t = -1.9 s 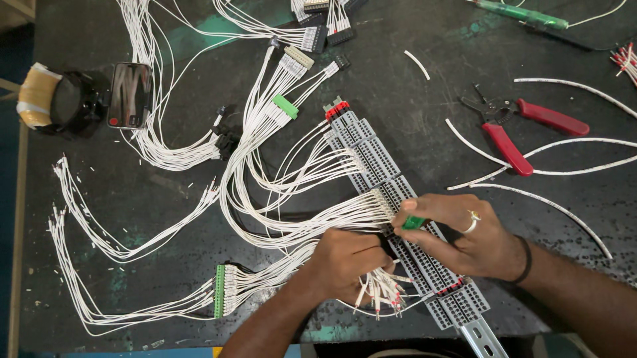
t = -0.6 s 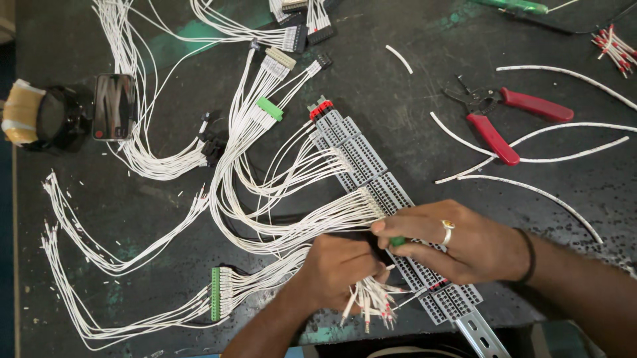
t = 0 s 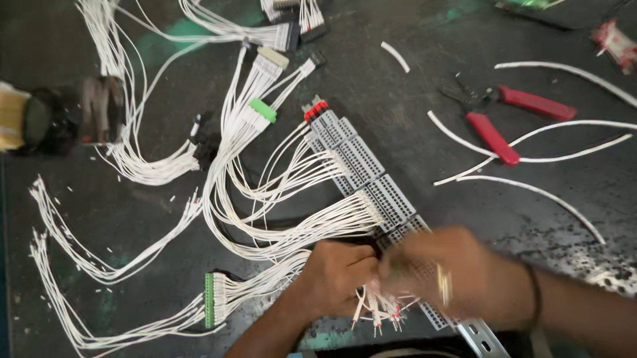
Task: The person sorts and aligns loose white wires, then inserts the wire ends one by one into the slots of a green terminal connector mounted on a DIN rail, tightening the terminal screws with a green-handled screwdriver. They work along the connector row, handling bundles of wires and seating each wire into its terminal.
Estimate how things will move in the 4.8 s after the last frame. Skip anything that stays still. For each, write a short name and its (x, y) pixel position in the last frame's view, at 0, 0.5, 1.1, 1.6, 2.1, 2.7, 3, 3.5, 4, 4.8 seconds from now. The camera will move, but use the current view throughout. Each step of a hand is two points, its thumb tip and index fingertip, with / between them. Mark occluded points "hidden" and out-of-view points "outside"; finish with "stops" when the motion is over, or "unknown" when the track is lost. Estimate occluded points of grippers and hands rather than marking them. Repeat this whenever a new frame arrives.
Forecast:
green-handled screwdriver: (395, 271) (388, 298) (394, 277) (372, 223) (373, 236) (370, 243) (379, 237) hidden hidden (442, 207)
white wire bundle with long green connector: (274, 278) (270, 289) (269, 294) (251, 289) (246, 294) (251, 293) (261, 282) (264, 281) (262, 283) (255, 309)
left hand: (385, 297)/(370, 275) (385, 314)/(363, 282) (378, 308)/(372, 285) (353, 298)/(343, 272) (355, 281)/(353, 257) (364, 283)/(356, 269) (365, 299)/(365, 291) (370, 295)/(372, 286) (357, 298)/(370, 281) (326, 309)/(326, 270)
right hand: (400, 287)/(374, 279) (409, 325)/(368, 319) (401, 302)/(379, 301) (392, 246)/(384, 248) (397, 286)/(386, 265) (389, 276)/(383, 268) (391, 267)/(363, 250) (388, 283)/(363, 263) (384, 297)/(356, 282) (418, 246)/(420, 229)

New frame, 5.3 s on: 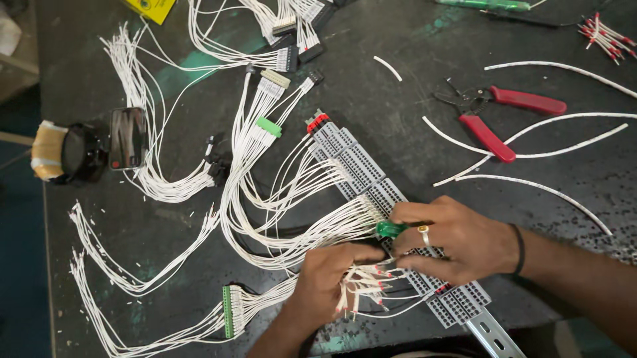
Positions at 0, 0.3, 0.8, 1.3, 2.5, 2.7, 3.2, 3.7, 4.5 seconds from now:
green-handled screwdriver: (390, 230) (389, 252) (407, 258) hidden (413, 188) (411, 192) (386, 223) (388, 223) (391, 248)
white wire bundle with long green connector: (277, 294) (284, 290) (292, 281) (293, 284) (288, 284) (279, 301) (273, 300) (271, 301) (284, 286)
left hand: (373, 276)/(377, 255) (395, 296)/(382, 283) (390, 287)/(386, 277) (393, 291)/(385, 289) (363, 291)/(381, 278) (318, 256)/(340, 252) (376, 279)/(372, 264) (363, 275)/(370, 260) (374, 296)/(380, 279)
right hand: (406, 270)/(404, 256) (411, 294)/(409, 281) (406, 268)/(395, 243) (405, 286)/(384, 272) (403, 214)/(423, 169) (404, 222)/(395, 202) (397, 265)/(392, 249) (395, 255)/(391, 247) (400, 262)/(379, 235)

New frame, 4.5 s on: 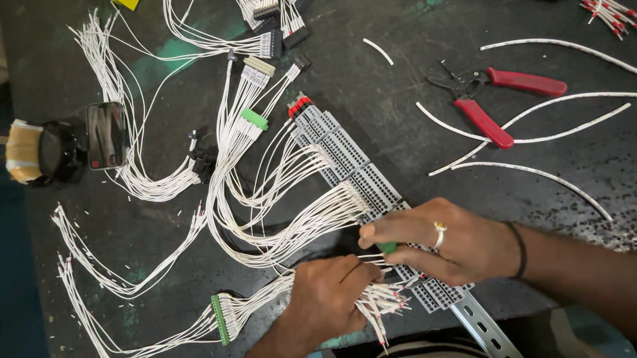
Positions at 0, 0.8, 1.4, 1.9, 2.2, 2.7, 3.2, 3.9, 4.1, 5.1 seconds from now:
green-handled screwdriver: (387, 247) (399, 272) (372, 239) (396, 261) (386, 231) (375, 236) (395, 275) (407, 288) (403, 312) (375, 242)
white wire bundle with long green connector: (274, 289) (277, 290) (265, 309) (260, 309) (258, 312) (257, 313) (276, 289) (276, 287) (274, 299) (263, 306)
left hand: (371, 294)/(376, 277) (374, 300)/(379, 281) (360, 284)/(357, 266) (367, 284)/(361, 256) (366, 288)/(367, 261) (354, 289)/(357, 266) (380, 306)/(384, 293) (377, 299)/(382, 292) (384, 306)/(389, 297) (363, 292)/(364, 266)
right hand: (397, 261)/(373, 233) (403, 295)/(383, 294) (404, 280)/(393, 262) (392, 306)/(387, 277) (388, 275)/(382, 258) (382, 278)/(381, 268) (396, 287)/(366, 264) (395, 312)/(395, 304) (411, 328)/(396, 337) (392, 282)/(387, 270)

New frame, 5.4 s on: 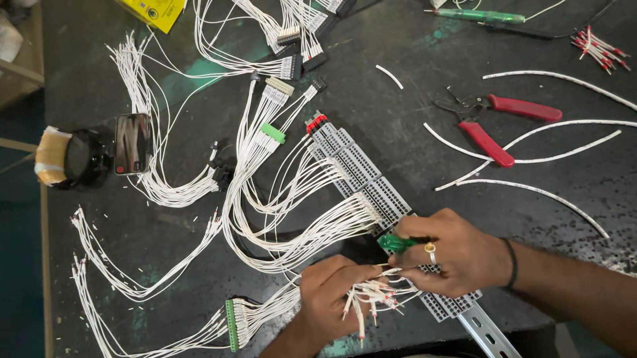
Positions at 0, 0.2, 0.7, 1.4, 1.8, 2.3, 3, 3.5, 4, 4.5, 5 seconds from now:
green-handled screwdriver: (396, 243) (388, 240) (424, 188) (418, 215) (406, 234) (379, 294) (398, 200) (381, 228) (380, 228) (404, 193) (412, 204)
left hand: (376, 287)/(375, 267) (372, 286)/(375, 264) (361, 277)/(368, 254) (374, 278)/(373, 264) (384, 285)/(378, 266) (388, 288)/(378, 263) (334, 254)/(346, 240) (367, 266)/(363, 257) (372, 261)/(363, 251) (364, 261)/(360, 250) (364, 261)/(358, 251)
right hand: (404, 279)/(402, 268) (398, 276)/(399, 264) (429, 219)/(405, 201) (419, 238)/(421, 190) (407, 250)/(406, 213) (385, 303)/(360, 309) (406, 229)/(388, 221) (404, 265)/(392, 249) (393, 260)/(392, 246) (407, 213)/(405, 166) (414, 224)/(419, 182)

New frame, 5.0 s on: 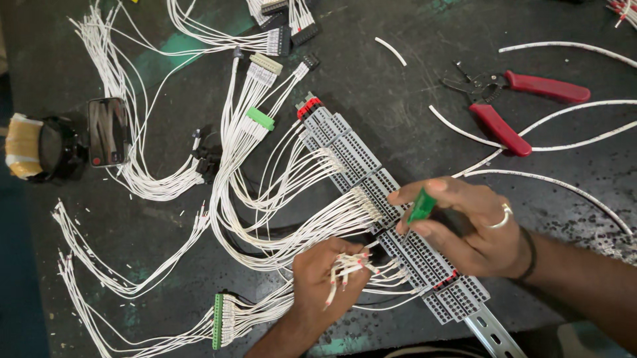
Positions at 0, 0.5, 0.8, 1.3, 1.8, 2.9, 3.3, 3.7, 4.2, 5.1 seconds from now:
green-handled screwdriver: (421, 208) (409, 230) (406, 232) (402, 236) (402, 208) (402, 228) (396, 244) (390, 261) (445, 209) (401, 232)
white wire bundle with long green connector: (273, 306) (278, 301) (279, 301) (282, 300) (281, 296) (278, 300) (277, 304) (287, 283) (266, 311) (291, 302)
left hand: (364, 263)/(358, 252) (354, 276)/(370, 256) (355, 269)/(369, 255) (351, 266)/(362, 245) (345, 267)/(356, 248) (345, 271)/(357, 250) (353, 266)/(364, 256) (328, 259)/(324, 254) (361, 271)/(354, 259) (393, 305)/(389, 303)
right hand: (422, 228)/(431, 185) (406, 245)/(402, 205) (398, 254)/(390, 227) (396, 250)/(385, 212) (397, 232)/(392, 181) (400, 245)/(388, 206) (393, 257)/(370, 226) (394, 278)/(361, 283) (436, 241)/(428, 217) (416, 263)/(392, 254)

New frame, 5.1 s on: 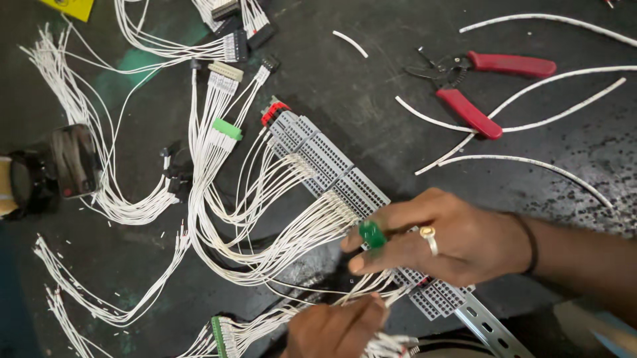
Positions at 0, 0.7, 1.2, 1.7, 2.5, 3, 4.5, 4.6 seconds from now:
green-handled screwdriver: (372, 236) (388, 344) (483, 273) (366, 247) (379, 249) (374, 254) (359, 233) (359, 238)
white wire bundle with long green connector: (274, 318) (272, 312) (266, 334) (259, 336) (268, 319) (271, 322) (264, 330) (263, 330)
left hand: (380, 307)/(376, 306) (373, 311)/(373, 286) (365, 320)/(356, 297) (367, 288)/(359, 280) (370, 301)/(366, 287) (376, 290)/(368, 272) (346, 276)/(346, 271) (351, 279)/(349, 270)
right hand: (392, 267)/(364, 261) (376, 341)/(361, 327) (419, 275)/(421, 268) (395, 288)/(386, 272) (386, 263)/(363, 233) (380, 283)/(349, 274) (381, 277)/(369, 262) (383, 285)/(370, 266)

